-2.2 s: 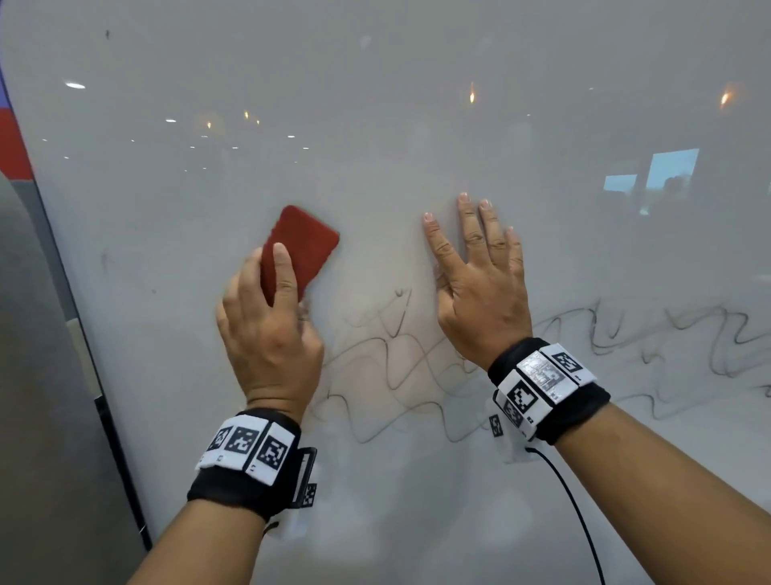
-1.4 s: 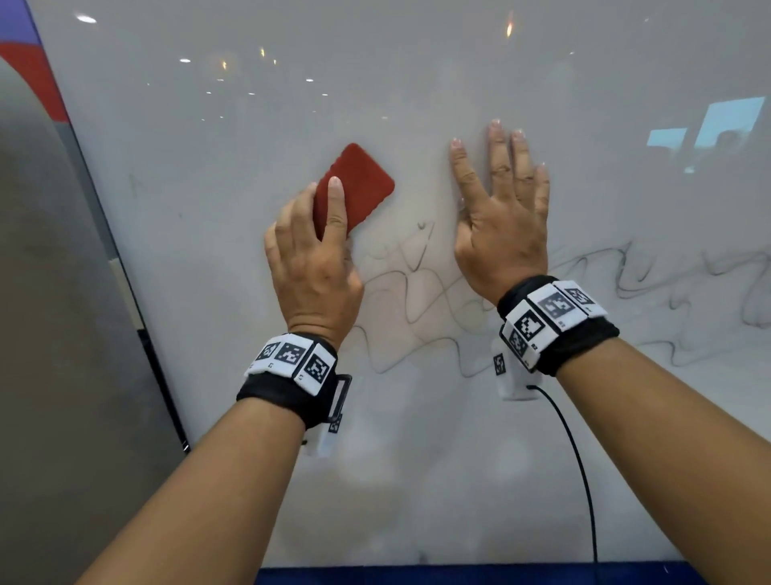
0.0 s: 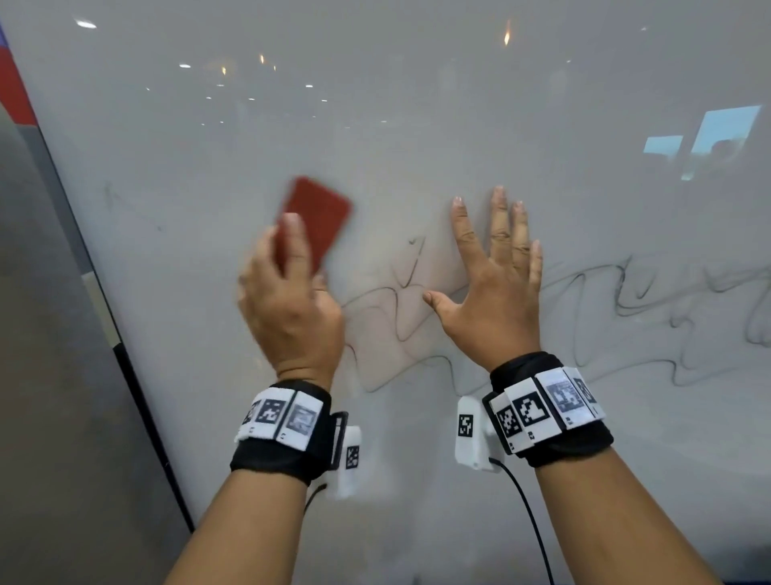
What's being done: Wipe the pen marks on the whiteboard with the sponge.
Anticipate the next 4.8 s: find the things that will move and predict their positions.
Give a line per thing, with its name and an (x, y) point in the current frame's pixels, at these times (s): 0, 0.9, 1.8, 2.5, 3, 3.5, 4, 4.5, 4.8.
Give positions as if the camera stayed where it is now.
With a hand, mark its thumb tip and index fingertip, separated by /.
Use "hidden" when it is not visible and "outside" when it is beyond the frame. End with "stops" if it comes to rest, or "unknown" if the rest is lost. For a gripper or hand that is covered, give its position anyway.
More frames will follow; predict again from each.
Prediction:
red sponge eraser: (307, 232) (368, 234) (415, 246) (438, 235) (486, 243) (487, 246) (475, 268) (477, 249) (489, 256)
left hand: (315, 282)/(288, 223) (374, 287)/(353, 225) (406, 296)/(398, 234) (455, 277)/(426, 222) (475, 293)/(477, 222) (459, 290)/(429, 193) (455, 299)/(422, 204) (456, 295)/(419, 201) (468, 297)/(439, 200)
right hand: (425, 293)/(462, 201) (443, 293)/(495, 204) (465, 305)/(529, 211) (489, 320)/(540, 224) (506, 307)/(565, 218) (502, 272)/(530, 218) (458, 299)/(495, 249) (461, 282)/(503, 234) (479, 289)/(515, 242)

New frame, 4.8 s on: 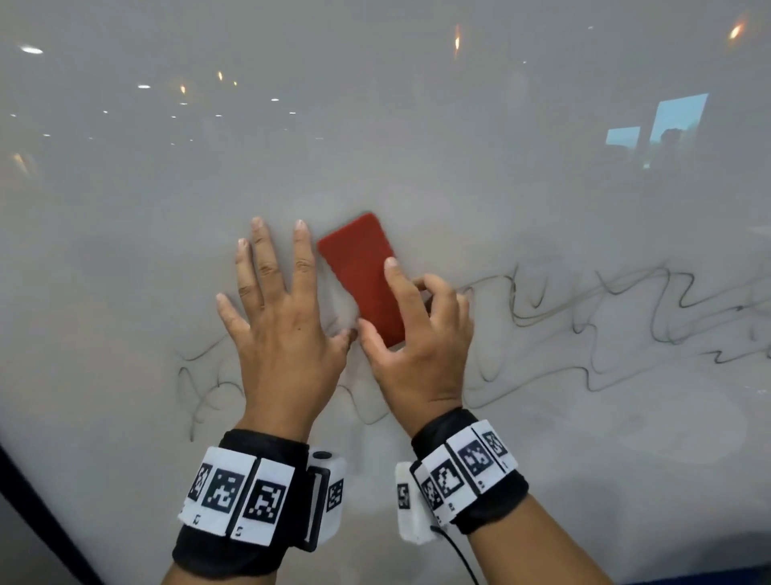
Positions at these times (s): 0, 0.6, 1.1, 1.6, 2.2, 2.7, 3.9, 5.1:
red sponge eraser: (370, 280) (459, 255) (457, 267) (465, 275) (487, 279) (558, 261) (588, 276) (598, 285)
left hand: (356, 325)/(295, 224) (384, 319)/(354, 220) (396, 315)/(387, 217) (429, 312)/(387, 219) (427, 314)/(422, 228) (451, 316)/(422, 228) (504, 319)/(481, 231) (529, 319)/(539, 229)
right hand: (363, 317)/(395, 263) (437, 295)/(478, 250) (431, 310)/(475, 264) (463, 320)/(489, 270) (478, 326)/(513, 280) (532, 302)/(582, 263) (553, 315)/(601, 276) (581, 324)/(622, 283)

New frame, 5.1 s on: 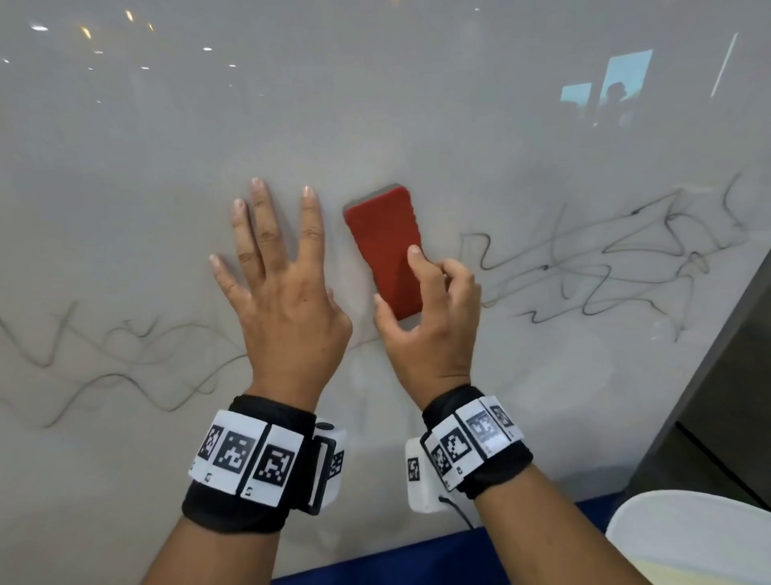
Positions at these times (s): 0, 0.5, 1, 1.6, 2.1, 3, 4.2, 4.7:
red sponge eraser: (392, 252) (454, 236) (456, 241) (455, 234) (510, 222) (517, 227) (529, 226) (505, 240)
left hand: (322, 293)/(301, 191) (364, 294)/(322, 192) (359, 297)/(347, 199) (384, 289)/(348, 202) (411, 276)/(376, 191) (438, 275)/(424, 183) (473, 281)/(465, 176) (470, 282)/(455, 175)
right hand: (379, 296)/(412, 250) (427, 279)/(468, 238) (419, 280)/(466, 240) (437, 276)/(476, 233) (478, 263)/(525, 224) (480, 268)/(523, 229) (502, 268)/(540, 228) (498, 286)/(522, 236)

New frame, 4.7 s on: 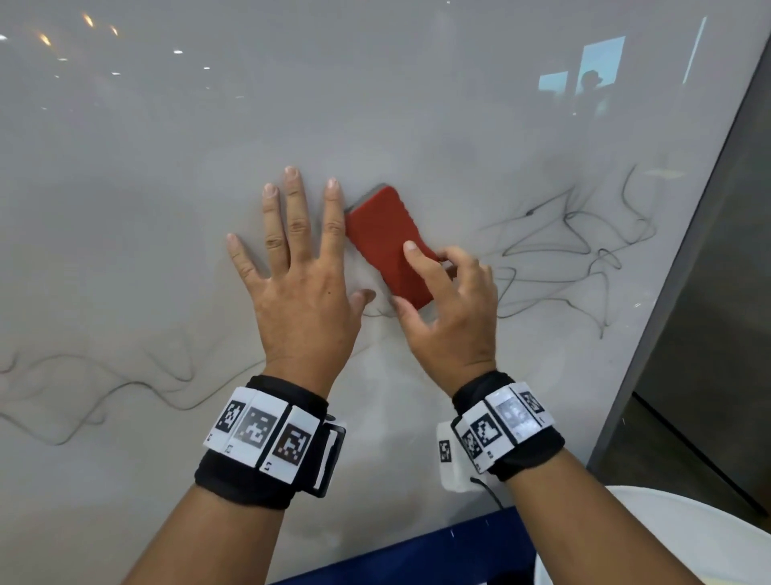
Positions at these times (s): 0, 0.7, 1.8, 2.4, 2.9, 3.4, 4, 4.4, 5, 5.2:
red sponge eraser: (396, 248) (444, 236) (488, 224) (523, 218) (500, 227) (527, 221) (529, 215) (544, 217) (605, 196) (559, 211)
left hand: (368, 293)/(324, 186) (420, 284)/(387, 182) (441, 274)/(427, 170) (445, 276)/(438, 172) (449, 270)/(455, 169) (476, 272)/(472, 168) (480, 260)/(479, 164) (477, 257)/(504, 169) (477, 260)/(504, 166) (487, 258)/(521, 165)
right hand: (395, 296)/(412, 244) (432, 284)/(459, 236) (467, 269)/(503, 224) (493, 262)/(532, 218) (483, 274)/(514, 229) (512, 268)/(543, 224) (519, 265)/(545, 216) (528, 270)/(557, 221) (569, 243)/(613, 200) (542, 266)/(571, 215)

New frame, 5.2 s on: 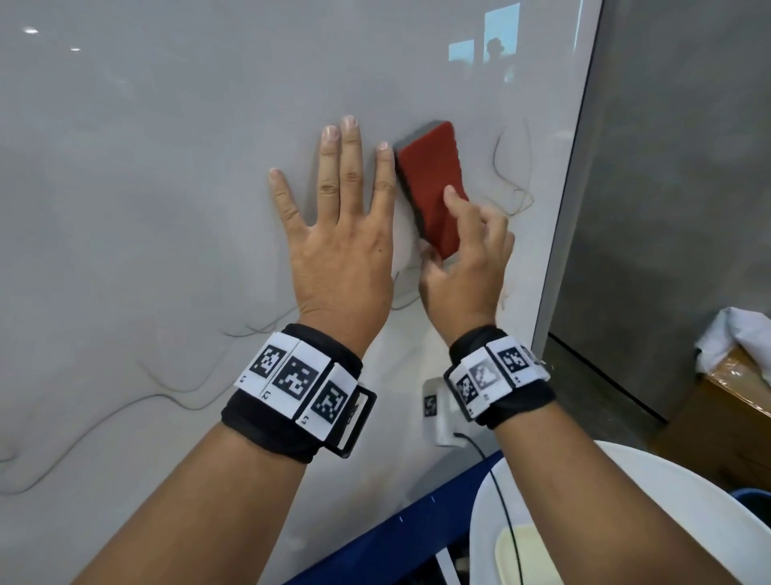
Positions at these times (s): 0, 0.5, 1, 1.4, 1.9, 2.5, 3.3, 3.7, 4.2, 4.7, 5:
red sponge eraser: (435, 191) (469, 171) (544, 155) (548, 174) (494, 188) (522, 204) (502, 234) (518, 254) (522, 271) (481, 269) (441, 279)
left hand: (368, 250)/(378, 145) (369, 249)/(385, 145) (373, 252)/(388, 151) (366, 247)/(391, 151) (394, 256)/(417, 159) (413, 280)/(417, 170) (406, 299)/(411, 190) (396, 311)/(407, 207) (372, 324)/(386, 223) (353, 323)/(376, 226) (359, 333)/(362, 234)
right hand: (429, 250)/(446, 193) (470, 229)/(484, 174) (512, 202)/(547, 154) (513, 215)/(549, 171) (475, 239)/(503, 192) (491, 247)/(523, 208) (472, 276)/(502, 239) (483, 288)/(515, 258) (490, 295)/(531, 271) (454, 293)/(490, 266) (418, 305)/(460, 260)

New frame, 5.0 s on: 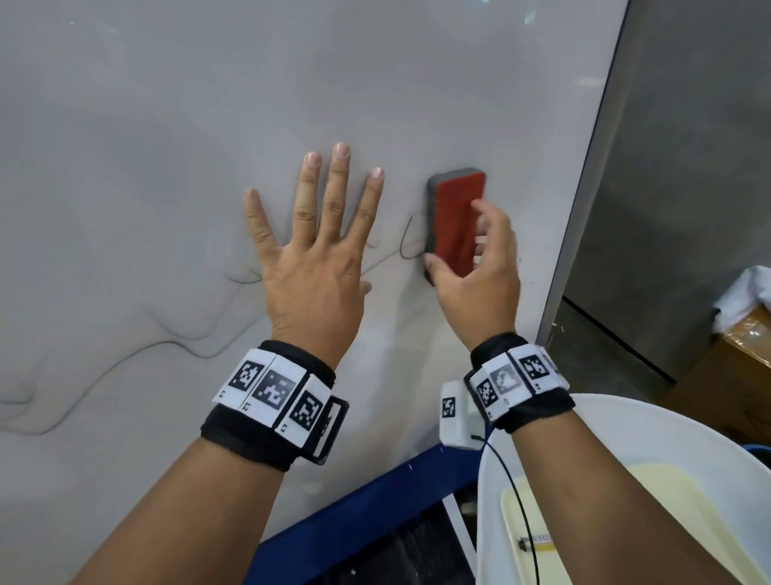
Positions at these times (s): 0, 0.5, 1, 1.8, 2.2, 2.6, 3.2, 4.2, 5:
red sponge eraser: (455, 226) (437, 229) (416, 242) (382, 245) (375, 247) (380, 249) (343, 256) (310, 267) (154, 271)
left hand: (369, 283)/(372, 171) (339, 300)/(299, 193) (327, 302)/(283, 202) (320, 306)/(256, 205) (314, 308)/(253, 210) (298, 320)/(233, 218) (281, 323)/(201, 229) (244, 345)/(169, 254) (150, 338)/(120, 256)
right hand: (430, 254)/(477, 204) (404, 255)/(461, 196) (382, 279)/(430, 216) (357, 286)/(389, 225) (357, 292)/(380, 232) (357, 292)/(385, 233) (319, 297)/(341, 238) (285, 310)/(314, 250) (280, 310)/(290, 228)

